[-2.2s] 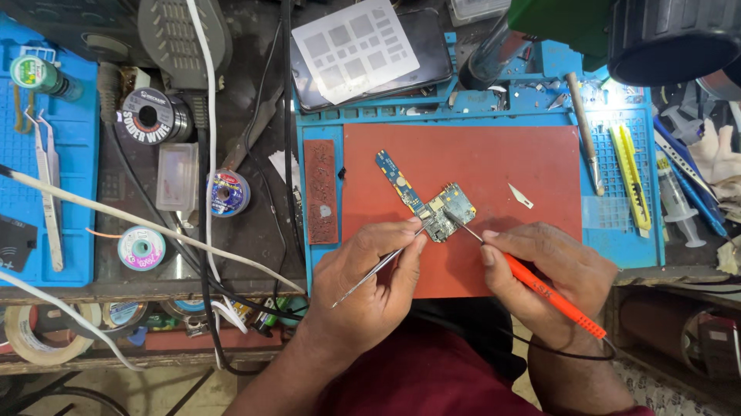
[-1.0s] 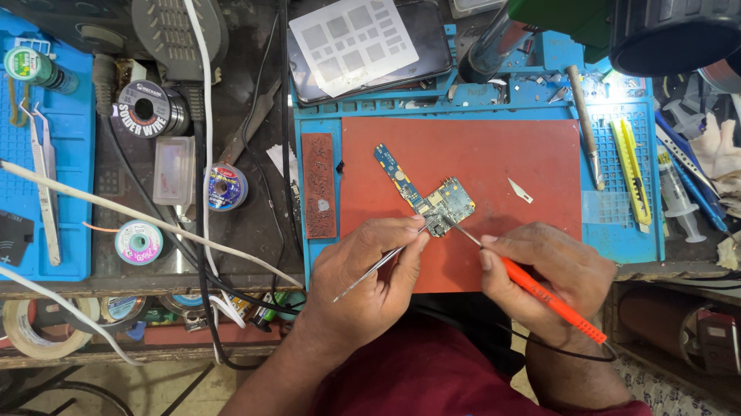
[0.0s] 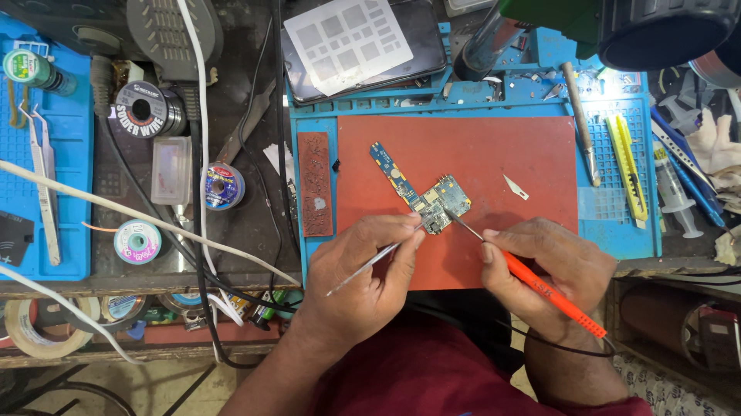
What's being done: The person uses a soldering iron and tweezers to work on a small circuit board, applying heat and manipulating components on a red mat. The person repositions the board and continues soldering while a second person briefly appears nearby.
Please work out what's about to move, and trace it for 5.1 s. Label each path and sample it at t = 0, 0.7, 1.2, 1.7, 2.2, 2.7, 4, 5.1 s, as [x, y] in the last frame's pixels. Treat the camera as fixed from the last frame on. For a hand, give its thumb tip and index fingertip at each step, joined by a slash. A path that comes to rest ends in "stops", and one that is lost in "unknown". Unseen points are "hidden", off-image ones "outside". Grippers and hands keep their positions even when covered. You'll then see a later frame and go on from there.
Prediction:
orange-handled soldering iron: [533, 281] [522, 275] [520, 282] [525, 283] [529, 284] [527, 282] [514, 263] [526, 286]
flat steel tweezers: [373, 261] [374, 258] [381, 261] [381, 263] [382, 265] [380, 264] [383, 249] [382, 265]
small blue L-shaped circuit board: [430, 201] [429, 201] [430, 203] [433, 203] [434, 204] [435, 205] [421, 215] [434, 216]
right hand: [480, 244]/[491, 237] [476, 241]/[487, 230] [476, 246]/[487, 234] [477, 244]/[489, 233] [478, 243]/[490, 236] [478, 246]/[491, 237] [475, 234]/[485, 217] [485, 247]/[493, 241]

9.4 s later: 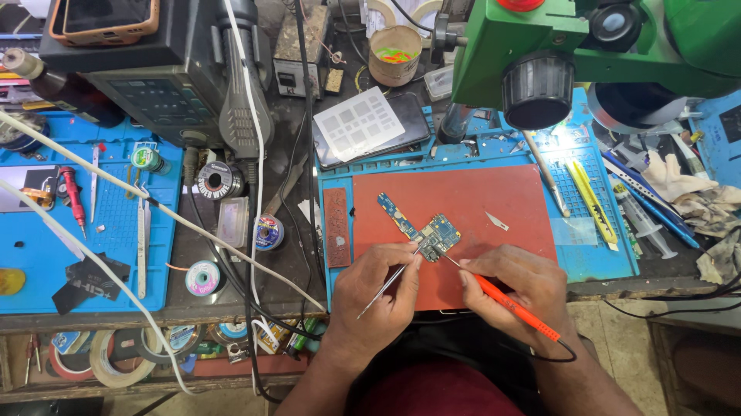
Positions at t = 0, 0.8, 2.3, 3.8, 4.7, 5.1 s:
orange-handled soldering iron: [501, 298] [499, 293] [505, 288] [504, 284] stops
small blue L-shaped circuit board: [427, 235] [428, 236] [428, 257] [430, 242] stops

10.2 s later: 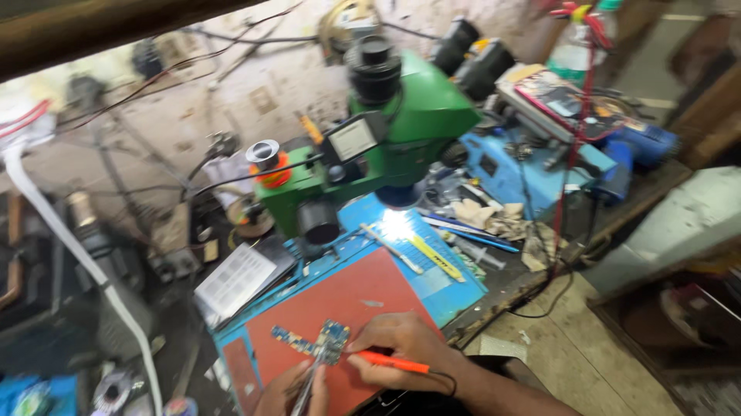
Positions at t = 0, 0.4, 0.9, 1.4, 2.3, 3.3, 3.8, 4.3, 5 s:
orange-handled soldering iron: [387, 361] [384, 360] [391, 358] [388, 359] [386, 356] [395, 359] [396, 356] [398, 360] [401, 366]
flat steel tweezers: [308, 384] [307, 371] [298, 415] [298, 412] [297, 414] [299, 412] stops
left hand: [316, 353]/[302, 345] [317, 346]/[304, 340] [319, 372]/[300, 365] [321, 372]/[298, 366] [322, 372]/[300, 365] stops
right hand: [361, 365]/[355, 350] [361, 364]/[357, 350] [359, 360]/[355, 347] [358, 358]/[355, 344] [356, 357]/[353, 345] [365, 356]/[365, 347] [365, 354]/[367, 348] [367, 353]/[370, 349] [368, 358]/[375, 356]

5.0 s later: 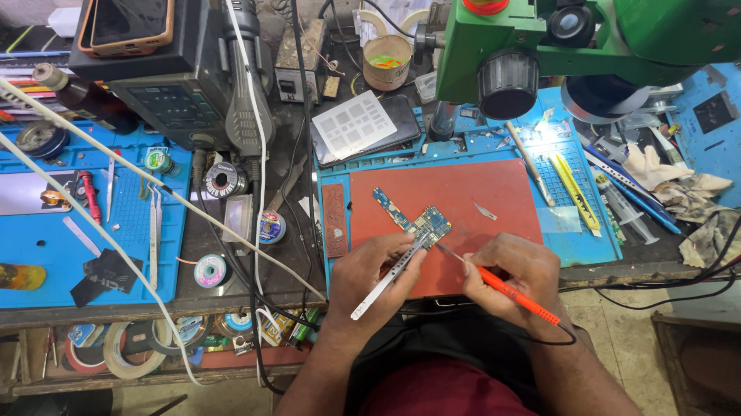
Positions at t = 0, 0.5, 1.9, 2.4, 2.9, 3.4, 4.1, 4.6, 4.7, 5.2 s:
orange-handled soldering iron: [500, 285] [500, 281] [497, 273] [492, 278] [492, 271] [490, 262] [502, 244] [497, 250] stops
flat steel tweezers: [389, 277] [389, 277] [387, 273] [388, 273] [386, 273] [385, 267] [390, 259] stops
small blue L-shaped circuit board: [421, 225] [421, 225] [420, 224] [420, 223] [420, 222] [409, 225] stops
left hand: [422, 257]/[408, 238] [422, 257]/[406, 237] [417, 247]/[401, 230] [419, 247]/[402, 230] [416, 247]/[402, 230] [410, 247]/[396, 224] [411, 251]/[398, 234] stops
right hand: [466, 262]/[475, 264] [466, 260]/[476, 262] [464, 252]/[470, 250] [460, 254]/[464, 246] [457, 255]/[459, 243] [457, 240]/[464, 233] [476, 241]/[480, 232] [468, 245]/[471, 231] stops

